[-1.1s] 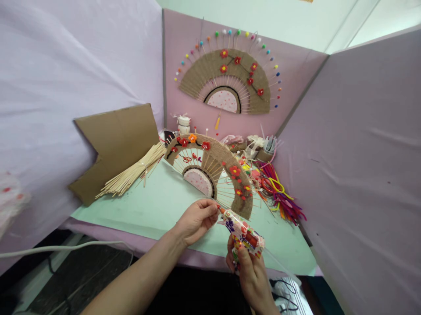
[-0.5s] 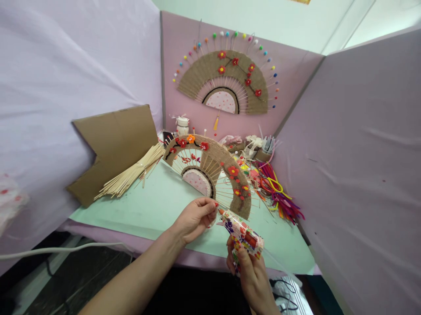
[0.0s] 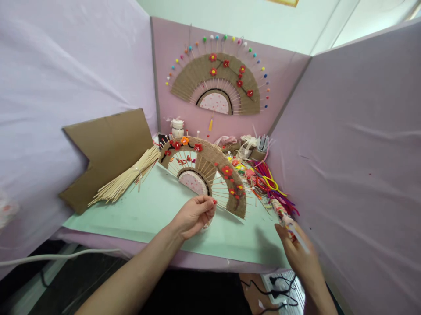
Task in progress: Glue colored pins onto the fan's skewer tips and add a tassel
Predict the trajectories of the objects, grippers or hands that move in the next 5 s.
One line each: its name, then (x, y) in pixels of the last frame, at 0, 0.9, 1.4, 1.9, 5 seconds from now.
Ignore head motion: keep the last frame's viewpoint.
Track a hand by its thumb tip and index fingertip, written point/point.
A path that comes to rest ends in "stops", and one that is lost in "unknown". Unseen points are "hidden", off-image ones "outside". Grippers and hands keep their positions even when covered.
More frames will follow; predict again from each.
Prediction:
floral-patterned glue gun: (283, 217) (283, 238) stops
left hand: (216, 202)/(212, 207) (275, 186)/(275, 188) (257, 197)/(266, 197) (272, 185)/(272, 186) unknown
right hand: (277, 225)/(277, 221) (261, 211)/(265, 200) (250, 207)/(250, 201) (247, 207)/(247, 202) (248, 203)/(247, 203)

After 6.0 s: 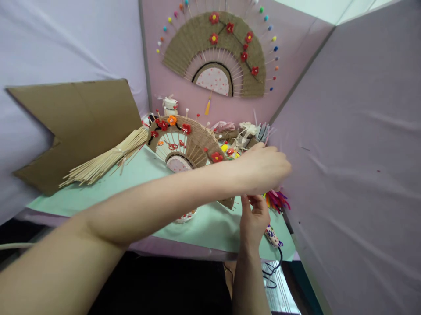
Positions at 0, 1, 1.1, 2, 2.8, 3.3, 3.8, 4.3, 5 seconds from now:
left hand: (276, 179)/(273, 180) (222, 210)/(214, 185) (221, 208)/(213, 184) (222, 204)/(215, 179) stops
right hand: (244, 195)/(247, 193) (246, 190)/(245, 188) stops

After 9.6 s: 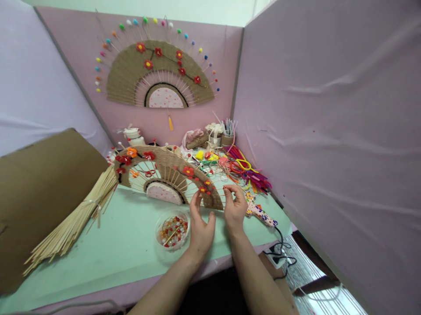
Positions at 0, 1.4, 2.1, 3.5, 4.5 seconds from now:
right hand: (227, 188)/(224, 189) (227, 189)/(224, 187) (231, 191)/(230, 187) (253, 218)/(251, 216) (252, 213)/(253, 209)

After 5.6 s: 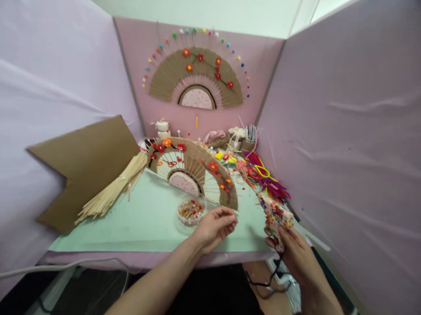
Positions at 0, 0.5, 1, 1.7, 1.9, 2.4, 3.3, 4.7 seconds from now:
floral-patterned glue gun: (276, 214) (258, 236) (257, 237) (255, 238) (255, 238) (255, 238) (257, 236) (283, 214)
white bead: (236, 218) (231, 217) (230, 220) (229, 218) (229, 217) (229, 218) (228, 218) (227, 215)
left hand: (237, 218)/(232, 217) (231, 215)/(227, 215) (229, 215)/(226, 217) (230, 217)/(227, 220) (230, 217)/(227, 221) (230, 217)/(227, 222) (230, 217)/(227, 222) (228, 213)/(226, 221)
right hand: (276, 226)/(269, 225) (260, 248)/(254, 256) unknown

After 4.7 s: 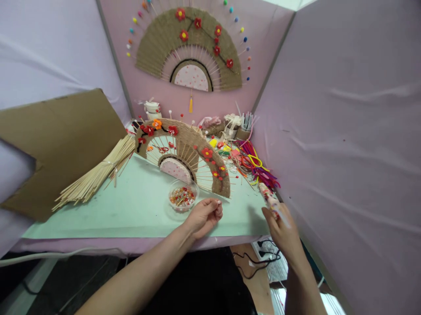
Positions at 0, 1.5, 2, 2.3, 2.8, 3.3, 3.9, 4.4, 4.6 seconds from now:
floral-patterned glue gun: (272, 201) (273, 217) stops
white bead: (219, 202) (231, 210) (228, 208) (230, 209) (245, 182) (239, 184) stops
right hand: (264, 208)/(263, 202) (236, 212)/(236, 214) (232, 210)/(233, 205) (231, 209)/(231, 210) (247, 183)/(246, 184) (240, 185)/(239, 185) stops

